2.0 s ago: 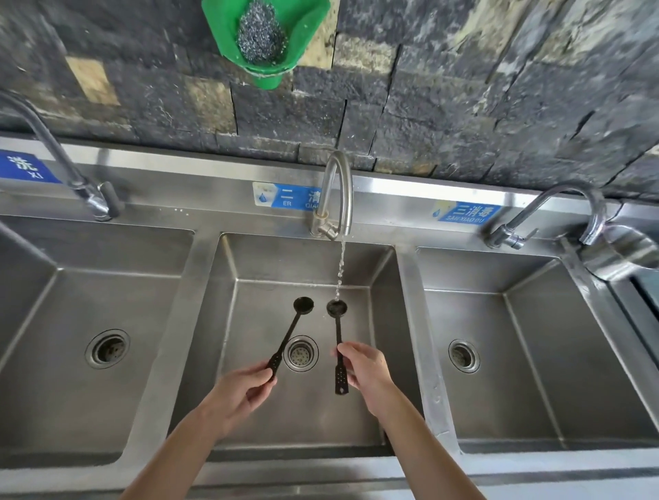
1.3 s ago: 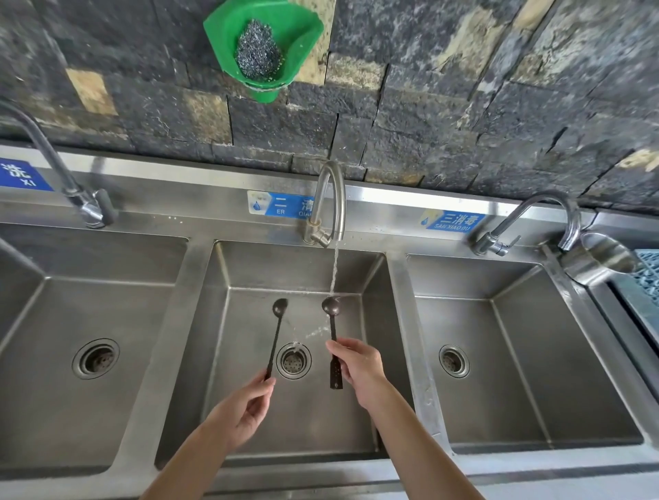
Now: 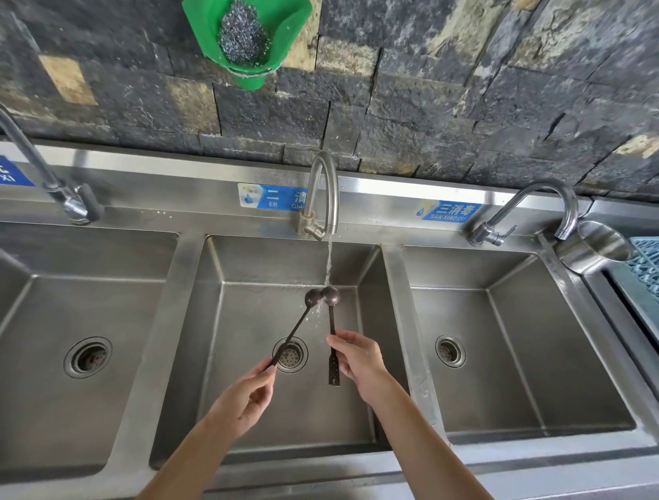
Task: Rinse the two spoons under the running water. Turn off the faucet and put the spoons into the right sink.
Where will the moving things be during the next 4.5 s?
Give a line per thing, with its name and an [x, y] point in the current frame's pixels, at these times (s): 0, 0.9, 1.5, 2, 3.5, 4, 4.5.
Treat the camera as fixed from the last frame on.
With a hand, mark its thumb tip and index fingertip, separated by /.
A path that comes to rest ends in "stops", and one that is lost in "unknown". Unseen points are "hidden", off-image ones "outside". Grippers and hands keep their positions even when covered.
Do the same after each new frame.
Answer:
dark long-handled spoon: [292, 332] [299, 341] [398, 342] [452, 338] hidden [423, 362] [423, 362]
dark long-handled spoon: [333, 335] [351, 359] [443, 354] [471, 348] [430, 379] stops
left hand: [275, 375]/[281, 366] [292, 394]/[295, 390] [400, 390]/[398, 382] [472, 373]/[467, 366] unknown
right hand: [327, 342]/[331, 341] [350, 367]/[344, 366] [448, 366]/[441, 366] [474, 356]/[477, 351] [436, 385]/[436, 384] [456, 335]/[451, 335] [398, 280]/[394, 277]

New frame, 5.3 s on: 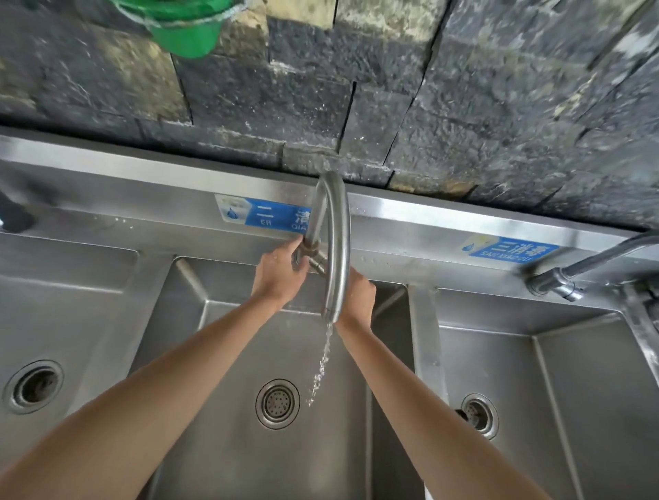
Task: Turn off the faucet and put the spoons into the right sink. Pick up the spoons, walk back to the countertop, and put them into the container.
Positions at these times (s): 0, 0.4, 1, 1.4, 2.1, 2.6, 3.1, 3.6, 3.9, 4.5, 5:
dark long-handled spoon: [446, 442] [446, 442] [446, 442] [446, 442] [446, 442] [446, 442] [442, 432] [450, 442] [508, 446] [569, 461] outside
dark long-handled spoon: [450, 455] [450, 455] [450, 455] [450, 455] [450, 455] [450, 455] [449, 454] [458, 459] [503, 465] outside outside
left hand: [304, 261]/[302, 239] [309, 254]/[301, 236] [309, 252]/[299, 234] [309, 258]/[304, 238] [453, 336]/[437, 310] [470, 398]/[456, 396] [438, 421]/[426, 419] [441, 441]/[439, 434] [498, 443]/[495, 437] [529, 458]/[528, 451] [555, 493]/[548, 491]
right hand: [338, 275]/[325, 278] [331, 274]/[329, 265] [333, 260]/[333, 247] [336, 268]/[334, 275] [490, 353]/[483, 338] [495, 424]/[484, 415] [454, 437]/[452, 437] [463, 441]/[460, 438] [510, 446]/[507, 442] [608, 487]/outside outside

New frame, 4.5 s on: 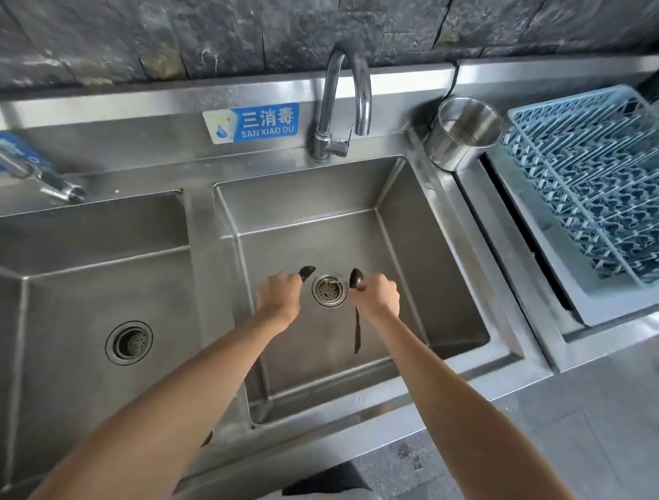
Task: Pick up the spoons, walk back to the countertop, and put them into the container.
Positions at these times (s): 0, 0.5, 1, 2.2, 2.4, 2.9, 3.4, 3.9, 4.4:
dark long-handled spoon: [299, 282] [301, 317] [285, 376] hidden hidden hidden hidden hidden hidden
dark long-handled spoon: [357, 310] [366, 325] [354, 411] hidden hidden hidden hidden hidden hidden
left hand: [286, 295]/[293, 291] [300, 312]/[298, 313] [295, 360]/[305, 337] unknown
right hand: [359, 294]/[361, 302] [365, 304]/[367, 312] [375, 380]/[374, 369] unknown

